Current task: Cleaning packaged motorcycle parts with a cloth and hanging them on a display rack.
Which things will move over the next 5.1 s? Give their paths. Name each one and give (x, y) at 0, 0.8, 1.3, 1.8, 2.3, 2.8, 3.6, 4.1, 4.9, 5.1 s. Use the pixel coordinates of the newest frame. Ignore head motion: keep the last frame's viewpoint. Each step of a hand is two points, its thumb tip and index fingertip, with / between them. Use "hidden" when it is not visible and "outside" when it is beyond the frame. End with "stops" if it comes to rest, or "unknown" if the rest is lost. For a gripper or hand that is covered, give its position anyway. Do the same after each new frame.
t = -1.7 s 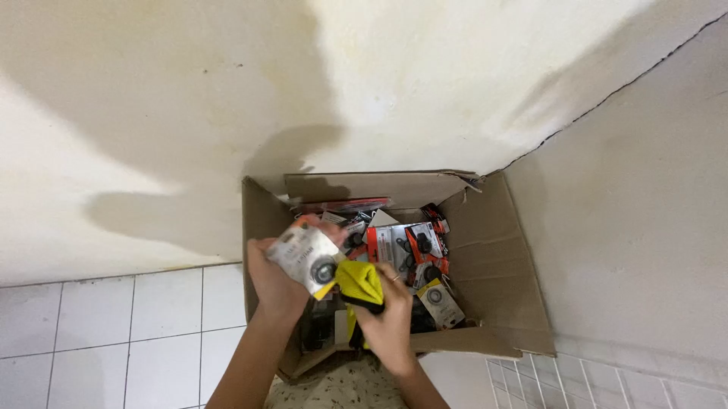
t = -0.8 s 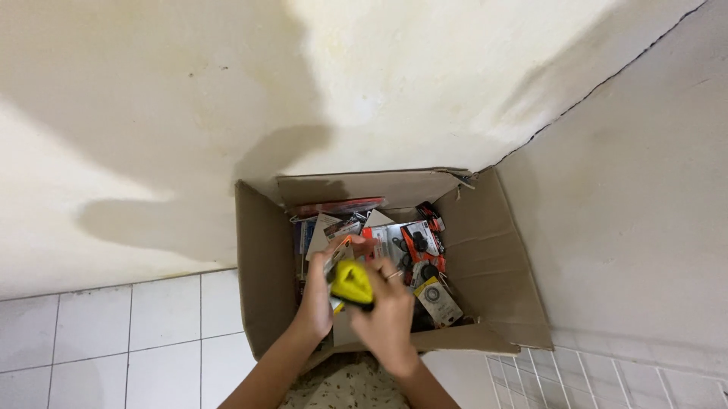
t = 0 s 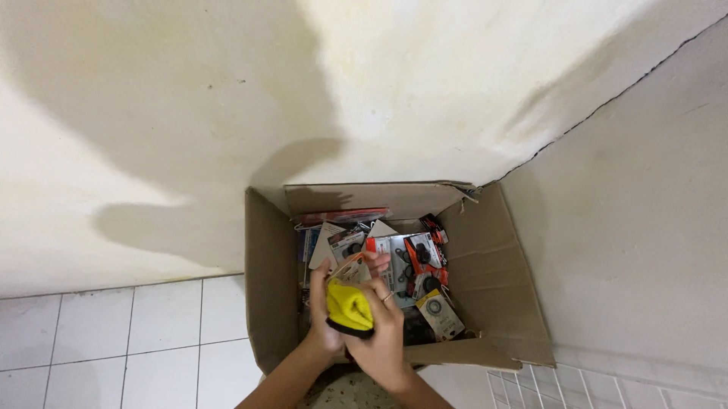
yellow cloth with black trim: (349, 308) (377, 305) (371, 306) (337, 318) (351, 288) (376, 287) (354, 267) (366, 285) (324, 304) (350, 295)
white and yellow bearing pack: (350, 276) (332, 283) (315, 277) (337, 275) (327, 298) (347, 310) (338, 306) (319, 273) (327, 267) (317, 271)
left hand: (323, 261)/(373, 260) (290, 243)/(352, 242) (296, 252)/(331, 228) (292, 266)/(363, 243) (314, 255)/(372, 249) (331, 279)/(377, 281) (325, 259)/(361, 256) (272, 238)/(341, 223) (292, 243)/(362, 238) (274, 246)/(345, 230)
right hand: (344, 318)/(346, 286) (363, 305)/(375, 283) (357, 310)/(368, 279) (326, 313)/(336, 291) (341, 290)/(349, 264) (370, 276)/(382, 259) (350, 265)/(360, 240) (363, 283)/(369, 264) (327, 309)/(329, 283) (350, 304)/(353, 274)

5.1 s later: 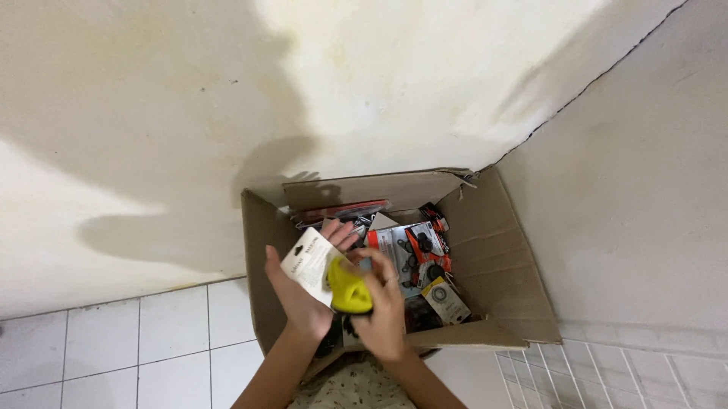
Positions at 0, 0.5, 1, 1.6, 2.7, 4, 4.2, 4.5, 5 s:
yellow cloth with black trim: (349, 286) (360, 310) (359, 279) (359, 256) (325, 307) (350, 316) (360, 283) (373, 266) (317, 317)
white and yellow bearing pack: (314, 266) (339, 272) (335, 292) (341, 290) (333, 265) (327, 269) (346, 310) (345, 297) (327, 275)
left hand: (268, 244)/(339, 223) (269, 243)/(324, 227) (309, 245)/(362, 230) (308, 252)/(353, 239) (307, 236)/(365, 229) (285, 246)/(340, 217) (328, 256)/(376, 248) (315, 267)/(336, 251) (285, 250)/(363, 251)
right hand: (350, 295)/(350, 266) (355, 307)/(357, 289) (354, 280)/(352, 261) (357, 266)/(360, 237) (346, 325)/(327, 279) (344, 311)/(348, 290) (353, 281)/(366, 262) (367, 262)/(377, 243) (325, 319)/(318, 291)

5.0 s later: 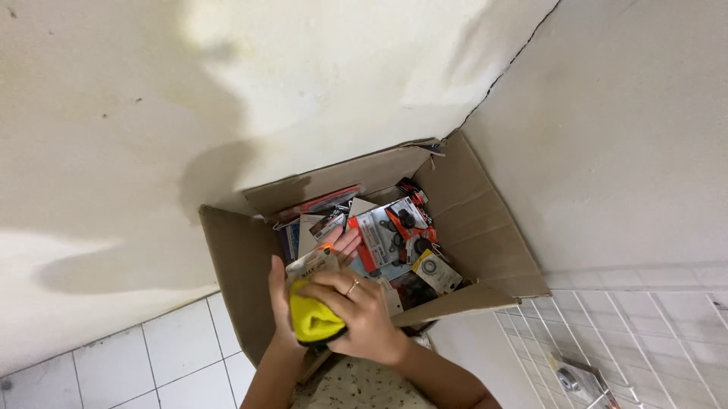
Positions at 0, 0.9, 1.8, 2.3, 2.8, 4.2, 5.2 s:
yellow cloth with black trim: (315, 315) (337, 280) (453, 283) (453, 283) (453, 283) (384, 256) (360, 301)
white and yellow bearing pack: (313, 273) (406, 318) outside outside outside (532, 364) (532, 364)
white and yellow bearing pack: (436, 272) (436, 272) (436, 272) (436, 272) (436, 272) (436, 272) (337, 282)
left hand: (266, 256)/(344, 241) (314, 286)/(340, 240) outside outside (589, 380)/(588, 359) (331, 320)/(337, 320) (311, 292)/(320, 265)
right hand: (321, 316)/(307, 290) (340, 283)/(361, 258) outside outside (644, 403)/(646, 400) (381, 245)/(376, 229) (344, 276)/(347, 273)

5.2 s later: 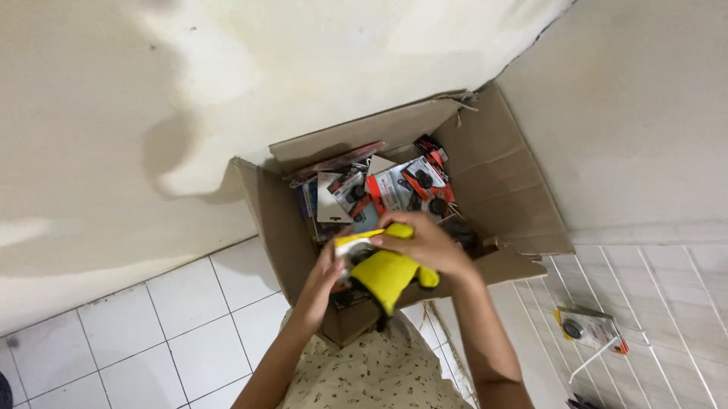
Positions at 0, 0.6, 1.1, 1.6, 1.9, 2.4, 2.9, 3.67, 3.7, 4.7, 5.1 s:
yellow cloth with black trim: (389, 270) (395, 249) (370, 258) (372, 269) (367, 265) (374, 255) (367, 276) (342, 285) (340, 284) (360, 248) (357, 255)
white and yellow bearing pack: (356, 249) (336, 246) (327, 244) (334, 250) (330, 261) (326, 249) (327, 247) (332, 241) (331, 242) (332, 254) (332, 261)
left hand: (340, 262)/(344, 232) (325, 258)/(319, 234) (336, 259)/(320, 238) (284, 240)/(315, 228) (299, 258)/(322, 229) (298, 261)/(331, 210) (297, 258)/(324, 213) (302, 257)/(316, 210) (305, 257)/(316, 211) (303, 248)/(324, 213) (293, 248)/(324, 228)
right hand: (375, 245)/(375, 241) (388, 258)/(389, 238) (355, 259)/(350, 243) (354, 278)/(343, 247) (349, 275)/(339, 251) (355, 264)/(345, 249) (350, 270)/(343, 257) (327, 282)/(322, 264) (326, 281)/(322, 263) (351, 247)/(354, 241) (343, 235)/(345, 239)

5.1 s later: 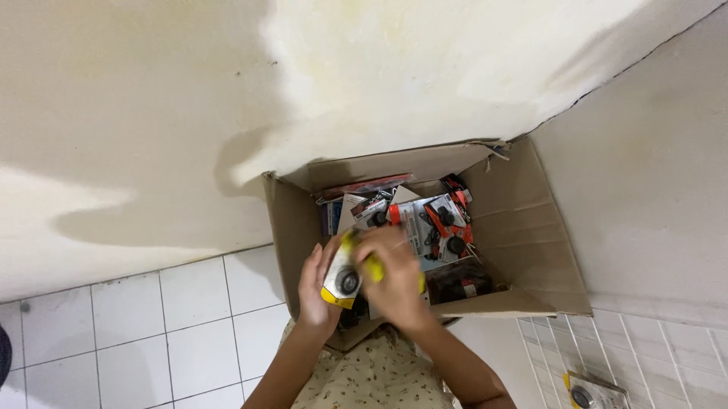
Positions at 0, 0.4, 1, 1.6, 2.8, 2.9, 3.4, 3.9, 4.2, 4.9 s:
yellow cloth with black trim: (373, 266) (358, 275) (353, 287) (379, 268) (363, 287) (366, 280) (375, 254) (377, 251) (366, 261) (380, 278)
white and yellow bearing pack: (344, 270) (334, 278) (328, 261) (337, 260) (352, 247) (350, 250) (351, 258) (349, 261) (342, 268) (354, 260)
left hand: (314, 249)/(345, 235) (299, 244)/(341, 233) (284, 240)/(333, 219) (298, 237)/(345, 217) (322, 237)/(363, 211) (323, 239)/(365, 220) (329, 243)/(355, 214) (319, 239)/(351, 225) (312, 239)/(349, 230) (322, 239)/(367, 218)
right hand: (363, 245)/(365, 248) (347, 273)/(350, 272) (348, 274)/(348, 273) (374, 258)/(376, 249) (361, 263)/(370, 250) (368, 257)/(375, 245) (364, 246)/(372, 226) (368, 235)/(366, 225) (355, 254)/(348, 246) (373, 268)/(371, 254)

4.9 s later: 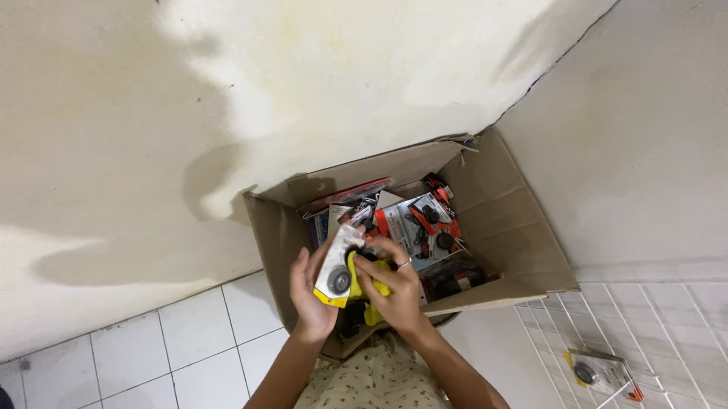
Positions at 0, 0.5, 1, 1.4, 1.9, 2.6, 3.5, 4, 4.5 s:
yellow cloth with black trim: (366, 281) (362, 274) (365, 275) (358, 289) (356, 303) (369, 289) (365, 289) (354, 306) (359, 320)
white and yellow bearing pack: (339, 267) (333, 268) (334, 281) (331, 282) (323, 259) (340, 258) (339, 266) (313, 254) (330, 260)
left hand: (304, 250)/(347, 225) (297, 260)/(331, 235) (315, 256)/(345, 250) (312, 260)/(343, 249) (290, 250)/(325, 217) (321, 250)/(332, 211) (324, 254)/(345, 218) (286, 250)/(305, 207) (298, 245)/(334, 226)
right hand: (358, 272)/(354, 259) (351, 272)/(354, 249) (357, 268)/(351, 245) (352, 289)/(340, 268) (353, 296)/(345, 275) (369, 281)/(361, 260) (358, 284)/(351, 265) (351, 302)/(343, 279) (364, 290)/(353, 268)

